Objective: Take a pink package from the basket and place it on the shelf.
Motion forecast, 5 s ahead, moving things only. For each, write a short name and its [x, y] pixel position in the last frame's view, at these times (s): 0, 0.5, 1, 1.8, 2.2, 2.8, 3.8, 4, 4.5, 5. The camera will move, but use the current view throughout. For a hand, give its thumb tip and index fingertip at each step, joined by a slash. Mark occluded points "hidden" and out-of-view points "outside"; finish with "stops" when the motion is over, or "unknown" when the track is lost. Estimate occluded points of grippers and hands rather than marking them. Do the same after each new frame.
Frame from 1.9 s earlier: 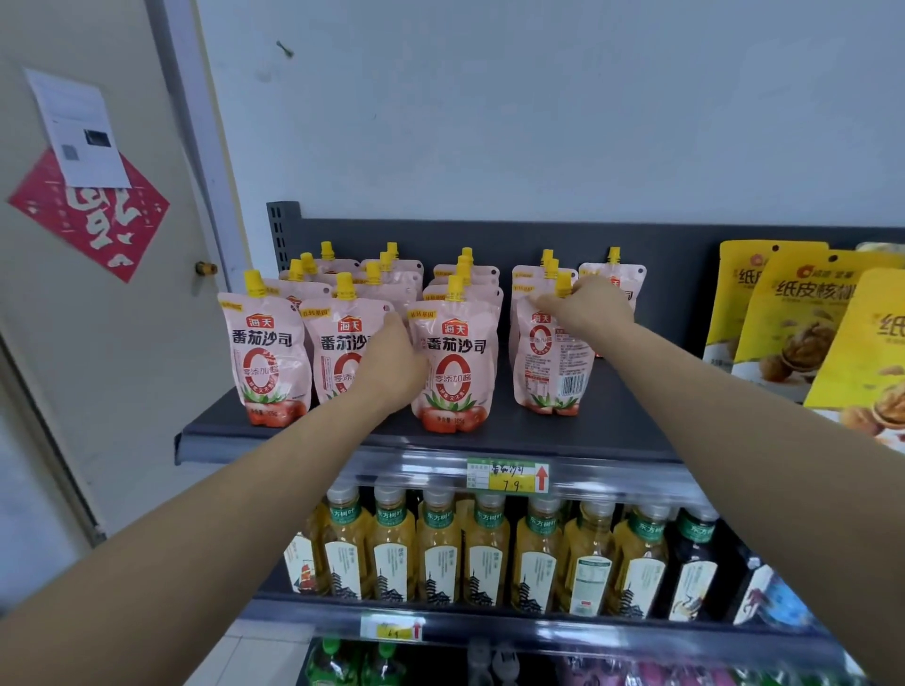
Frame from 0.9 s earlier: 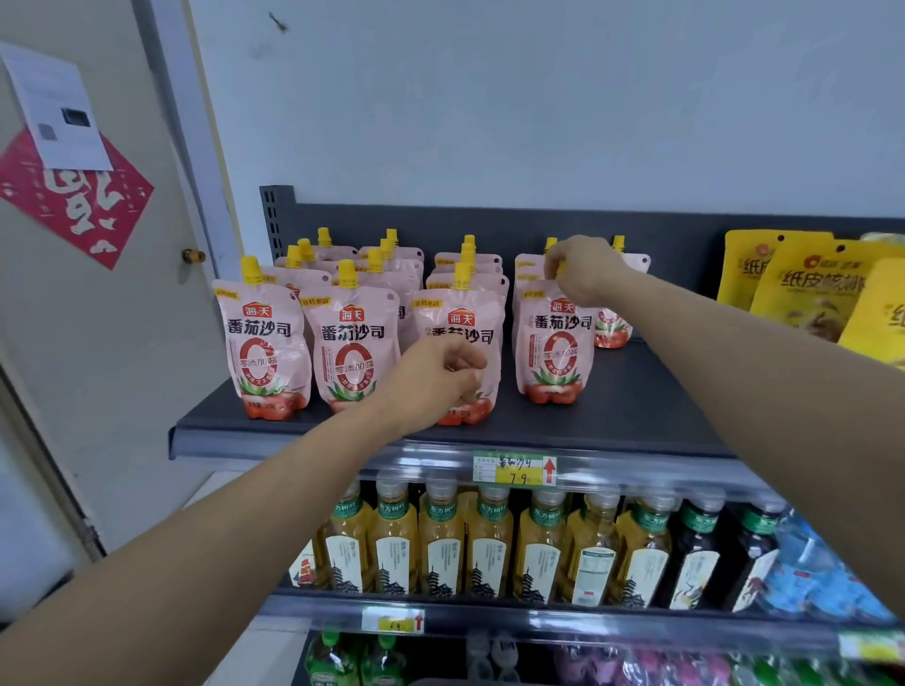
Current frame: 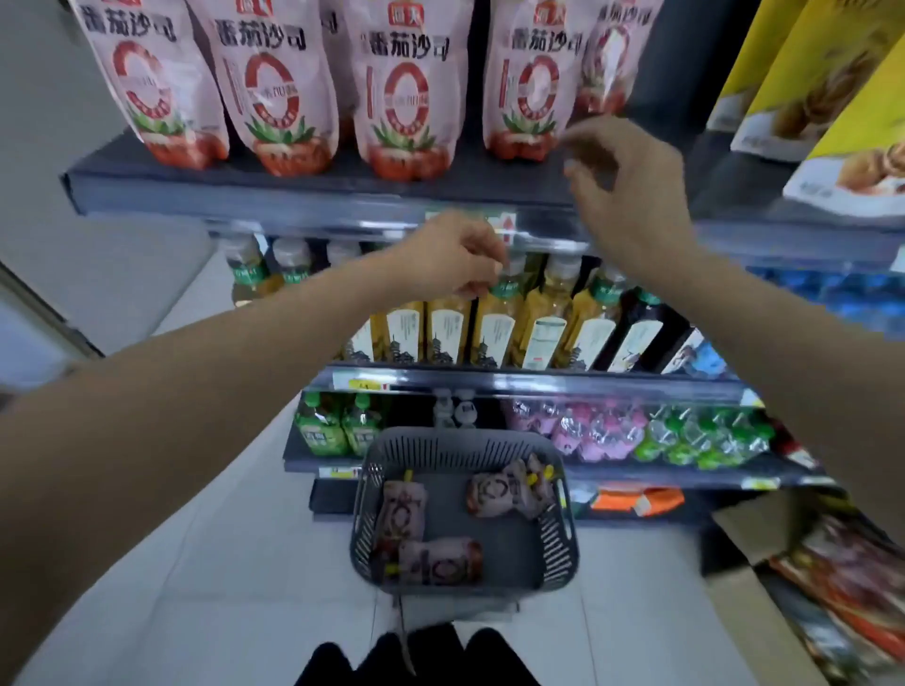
pink ketchup pouch with yellow cap: [437, 562] [437, 562] [437, 562] [446, 535] [452, 508] [467, 447] [554, 58] [555, 76] [538, 91] [527, 90]
pink ketchup pouch with yellow cap: [495, 494] [495, 494] [495, 494] [492, 489] [494, 490] [542, 423] [752, 48] [753, 39] [685, 49] [647, 58]
left hand: [499, 266]/[505, 266] [429, 491]/[434, 495] [407, 559]/[403, 541] [432, 519]/[426, 511] unknown
right hand: [576, 160]/[559, 138] [525, 465]/[519, 468] [506, 519]/[507, 521] [502, 494]/[506, 497] [508, 496]/[515, 485] [568, 403]/[566, 411] outside outside outside/[721, 2] [682, 5]/[676, 18]

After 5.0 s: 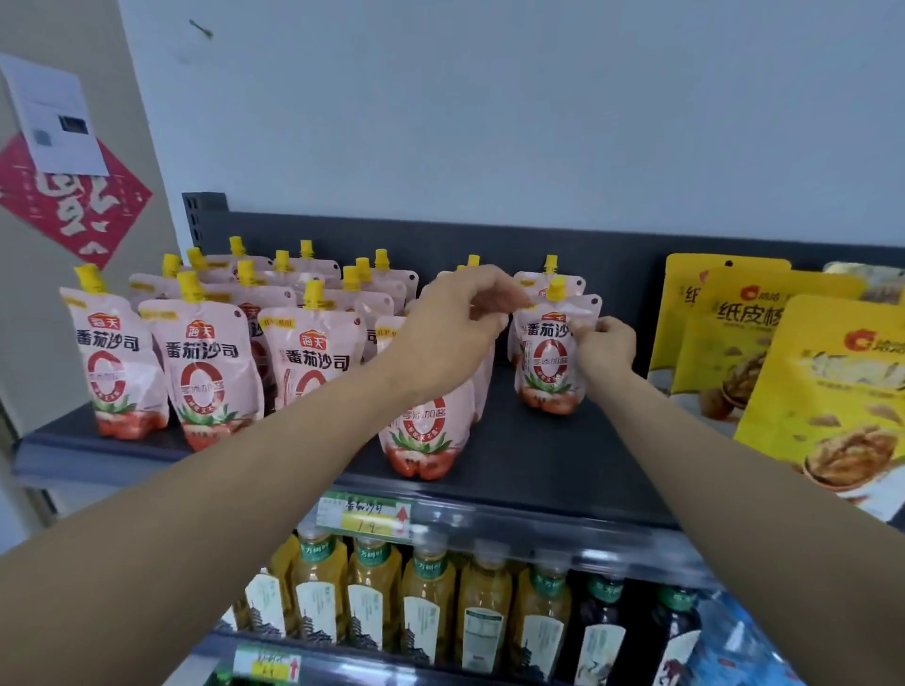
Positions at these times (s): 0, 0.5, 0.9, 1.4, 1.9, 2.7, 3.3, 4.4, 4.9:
pink ketchup pouch with yellow cap: [553, 355] [549, 347] [548, 346] [533, 360] stops
pink ketchup pouch with yellow cap: outside outside outside outside outside outside outside outside [362, 585]
pink ketchup pouch with yellow cap: outside outside outside outside outside outside outside outside [471, 679]
left hand: [493, 312]/[529, 299] [539, 385]/[569, 380] [539, 395]/[566, 390] [462, 647]/[477, 645] outside outside outside [364, 648]/[383, 649] [399, 480]/[411, 469]
right hand: [578, 318]/[575, 326] [571, 316]/[568, 327] [589, 331]/[597, 326] [530, 538]/[524, 549] outside outside outside [499, 668]/outside [628, 412]/[627, 434]

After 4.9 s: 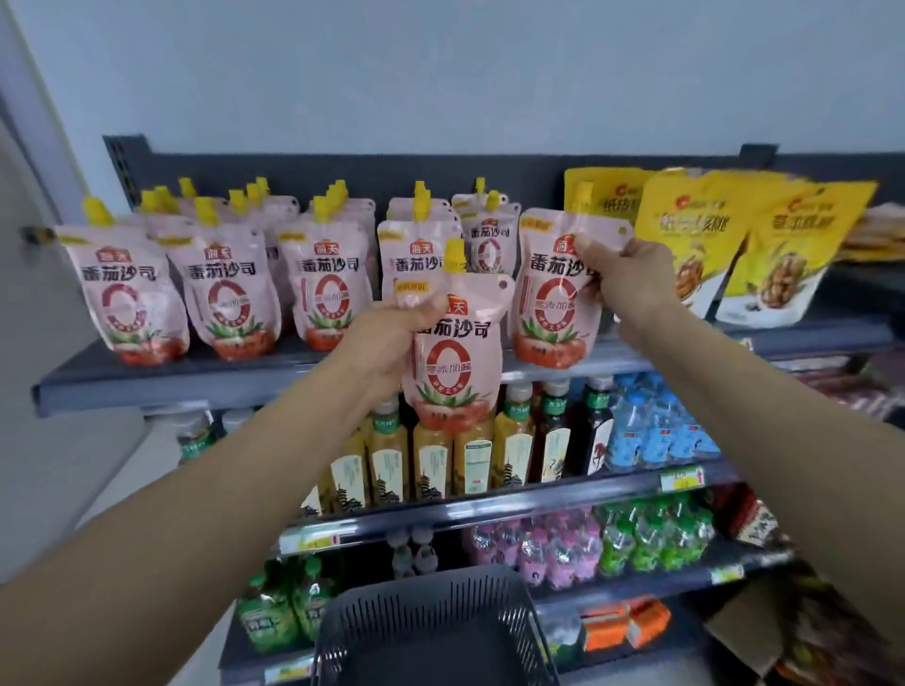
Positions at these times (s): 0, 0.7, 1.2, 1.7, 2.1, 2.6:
pink ketchup pouch with yellow cap: [452, 351] [513, 274] [515, 280] [524, 267] [516, 274] [517, 275]
pink ketchup pouch with yellow cap: [561, 290] [588, 231] [567, 234] [598, 210] stops
left hand: [448, 305]/[455, 297] [488, 234]/[495, 240] [484, 247]/[496, 250] [505, 232]/[502, 234] [501, 246]/[499, 242] [504, 259]/[499, 253]
right hand: [577, 238]/[578, 248] [541, 213]/[543, 223] [517, 228]/[514, 232] [546, 202]/[548, 198] [566, 196]/[561, 202] [566, 208]/[560, 210]

